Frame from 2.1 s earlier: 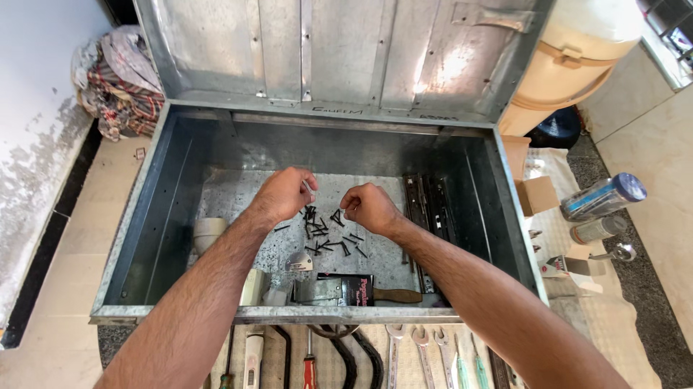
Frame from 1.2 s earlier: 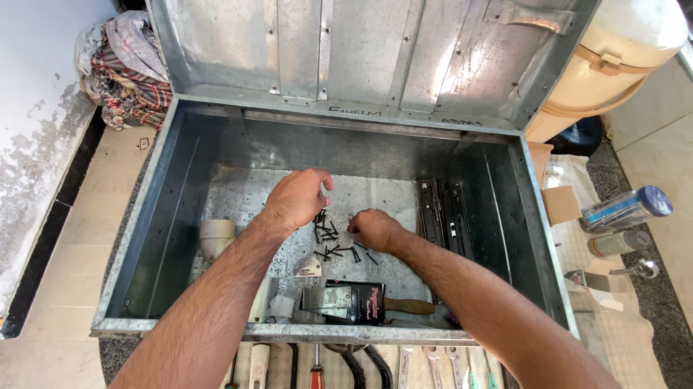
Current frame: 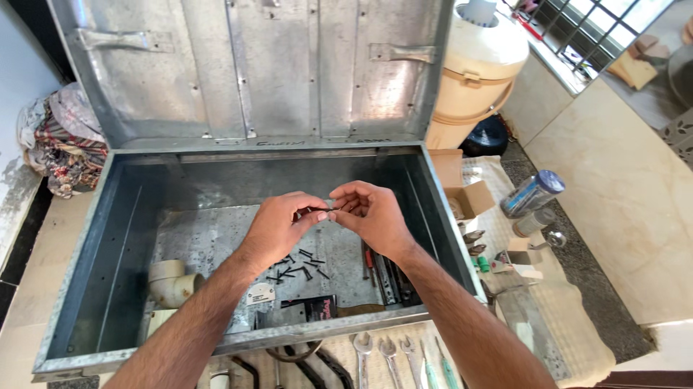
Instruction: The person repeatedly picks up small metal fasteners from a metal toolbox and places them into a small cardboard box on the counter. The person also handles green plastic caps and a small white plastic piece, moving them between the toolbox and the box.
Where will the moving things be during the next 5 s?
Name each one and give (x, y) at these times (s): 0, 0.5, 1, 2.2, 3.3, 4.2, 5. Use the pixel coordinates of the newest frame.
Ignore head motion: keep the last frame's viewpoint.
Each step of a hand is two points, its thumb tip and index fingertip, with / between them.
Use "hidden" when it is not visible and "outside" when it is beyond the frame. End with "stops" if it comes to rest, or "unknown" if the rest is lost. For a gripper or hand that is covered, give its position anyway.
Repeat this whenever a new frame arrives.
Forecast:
small black screw: (322, 210) (424, 217) (549, 242) hidden hidden hidden hidden
left hand: (325, 217)/(326, 209) (421, 224)/(420, 214) (554, 252)/(545, 239) (523, 266)/(514, 242) (290, 234)/(289, 220) (288, 247)/(297, 229) (290, 242)/(297, 226)
right hand: (331, 216)/(332, 199) (432, 231)/(428, 214) (556, 248)/(552, 237) (535, 253)/(534, 242) (315, 232)/(309, 230) (317, 254)/(319, 251) (319, 247)/(321, 244)

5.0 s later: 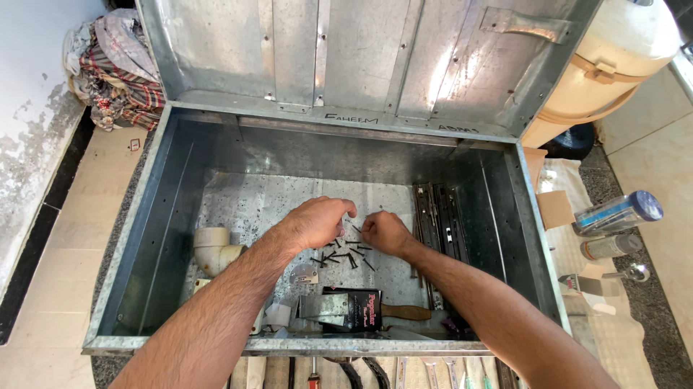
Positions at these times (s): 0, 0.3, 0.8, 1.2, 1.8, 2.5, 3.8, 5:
small black screw: (356, 228) (357, 207) (412, 201) (594, 268) outside hidden hidden hidden
left hand: (343, 234)/(352, 216) (349, 210)/(351, 188) (385, 197)/(388, 199) (499, 231)/(493, 231) (666, 323)/(650, 300) (606, 318)/(599, 293) (306, 220)/(308, 204) (298, 214)/(305, 197)
right hand: (365, 237)/(366, 234) (363, 211)/(364, 204) (389, 204)/(387, 183) (507, 239)/(506, 227) (635, 306)/(636, 292) (603, 297)/(604, 286) (373, 229)/(372, 220) (334, 233)/(331, 228)

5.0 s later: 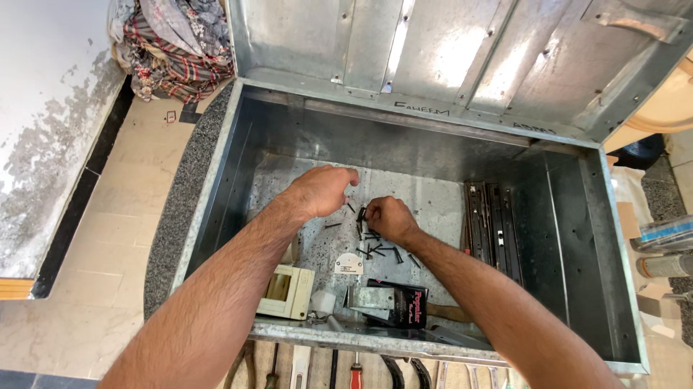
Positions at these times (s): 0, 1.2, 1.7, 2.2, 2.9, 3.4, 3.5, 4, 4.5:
small black screw: (362, 214) (367, 219) (401, 178) (594, 260) outside hidden hidden hidden hidden
left hand: (346, 200)/(353, 183) (342, 205)/(348, 183) (395, 189)/(394, 183) (586, 272)/(580, 260) outside (661, 334)/(659, 320) (672, 335)/(672, 321) (660, 310)/(662, 296) (375, 209)/(377, 195)
right hand: (373, 223)/(370, 217) (373, 227)/(370, 223) (409, 188)/(413, 154) (591, 275)/(606, 256) outside (661, 323)/(664, 308) (671, 321)/(675, 309) outside (445, 228)/(442, 214)

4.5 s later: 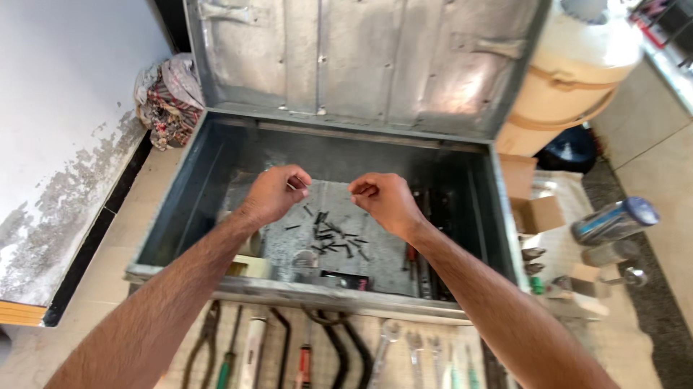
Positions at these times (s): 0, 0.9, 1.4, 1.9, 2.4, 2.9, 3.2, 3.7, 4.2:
small black screw: (292, 227) (297, 229) (297, 211) (330, 194) (420, 202) (586, 262) (627, 291) hidden hidden
left hand: (306, 195)/(307, 184) (284, 212)/(289, 200) (287, 207)/(288, 194) (321, 196)/(323, 190) (408, 198)/(409, 190) (576, 265)/(580, 252) (610, 300)/(610, 280) (581, 303)/(579, 281) (584, 284)/(584, 265)
right hand: (351, 200)/(350, 190) (307, 232)/(306, 229) (309, 213)/(307, 213) (336, 201)/(338, 193) (428, 216)/(427, 200) (578, 269)/(571, 255) (621, 296)/(619, 288) (585, 292)/(587, 284) (595, 273)/(595, 266)

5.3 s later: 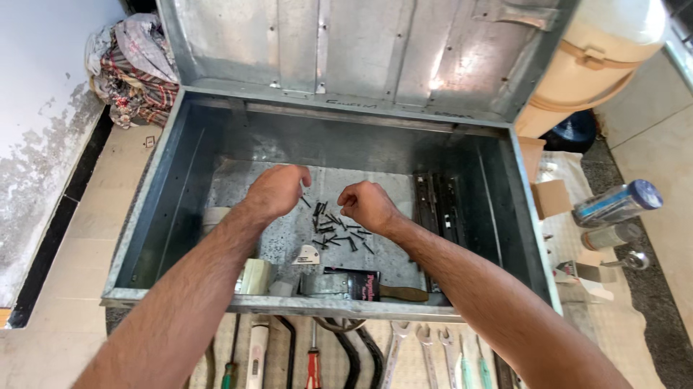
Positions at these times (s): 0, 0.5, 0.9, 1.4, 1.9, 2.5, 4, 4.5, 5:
small black screw: (305, 201) (310, 209) (309, 201) (308, 190) (360, 185) (525, 231) hidden hidden hidden
left hand: (294, 190)/(303, 184) (288, 187)/(292, 185) (292, 191)/(289, 181) (304, 186)/(294, 182) (353, 186)/(353, 176) (514, 234)/(521, 212) (624, 298)/(636, 276) (474, 224)/(479, 209) (337, 208)/(344, 199)
right hand: (344, 212)/(342, 203) (314, 216)/(318, 211) (312, 212)/(316, 214) (311, 193)/(314, 194) (365, 194)/(369, 181) (524, 241)/(521, 229) (615, 265)/(615, 256) (497, 223)/(497, 214) (366, 215)/(363, 207)

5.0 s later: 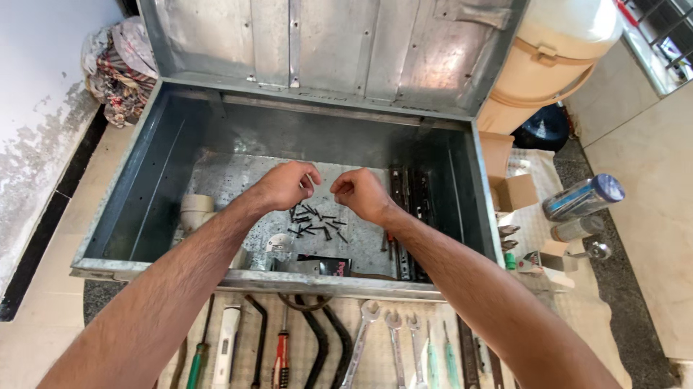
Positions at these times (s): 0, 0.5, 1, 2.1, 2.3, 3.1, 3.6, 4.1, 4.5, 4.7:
small black screw: hidden (330, 214) (329, 214) (328, 154) (361, 157) (563, 226) (552, 261) hidden hidden hidden
left hand: (309, 193)/(316, 184) (307, 196)/(319, 190) (304, 196)/(317, 189) (322, 161)/(323, 156) (352, 162)/(353, 156) (571, 238)/(563, 222) (585, 264)/(577, 247) (571, 245)/(563, 233) (460, 196)/(452, 187) (378, 175)/(372, 167)
right hand: (337, 199)/(334, 191) (340, 210)/(335, 209) (338, 217)/(336, 216) (336, 160)/(337, 151) (370, 164)/(368, 157) (572, 231)/(565, 229) (555, 262)/(554, 259) (562, 239)/(563, 234) (494, 193)/(491, 188) (415, 180)/(417, 175)

